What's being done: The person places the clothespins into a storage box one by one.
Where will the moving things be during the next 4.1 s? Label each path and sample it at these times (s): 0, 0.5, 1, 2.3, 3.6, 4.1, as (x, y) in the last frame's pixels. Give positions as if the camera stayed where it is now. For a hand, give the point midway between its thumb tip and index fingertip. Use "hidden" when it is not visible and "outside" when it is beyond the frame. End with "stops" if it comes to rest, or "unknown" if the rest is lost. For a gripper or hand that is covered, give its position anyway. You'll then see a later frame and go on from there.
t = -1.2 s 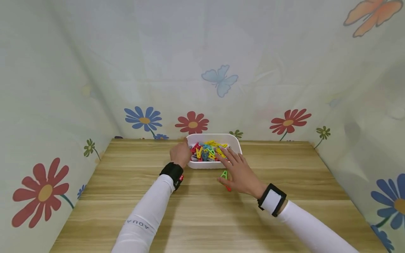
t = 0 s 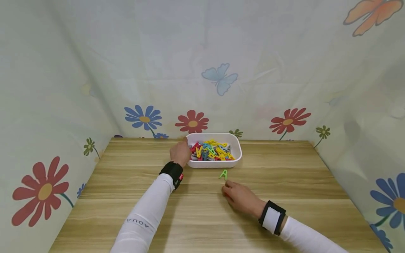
red clothespin: hidden (222, 167) hidden hidden (217, 155) (217, 155)
green clothespin: (223, 174) (223, 174) (223, 174) hidden hidden (220, 166)
right hand: (227, 194) (221, 168) (215, 148) (210, 157) (228, 186) (221, 175)

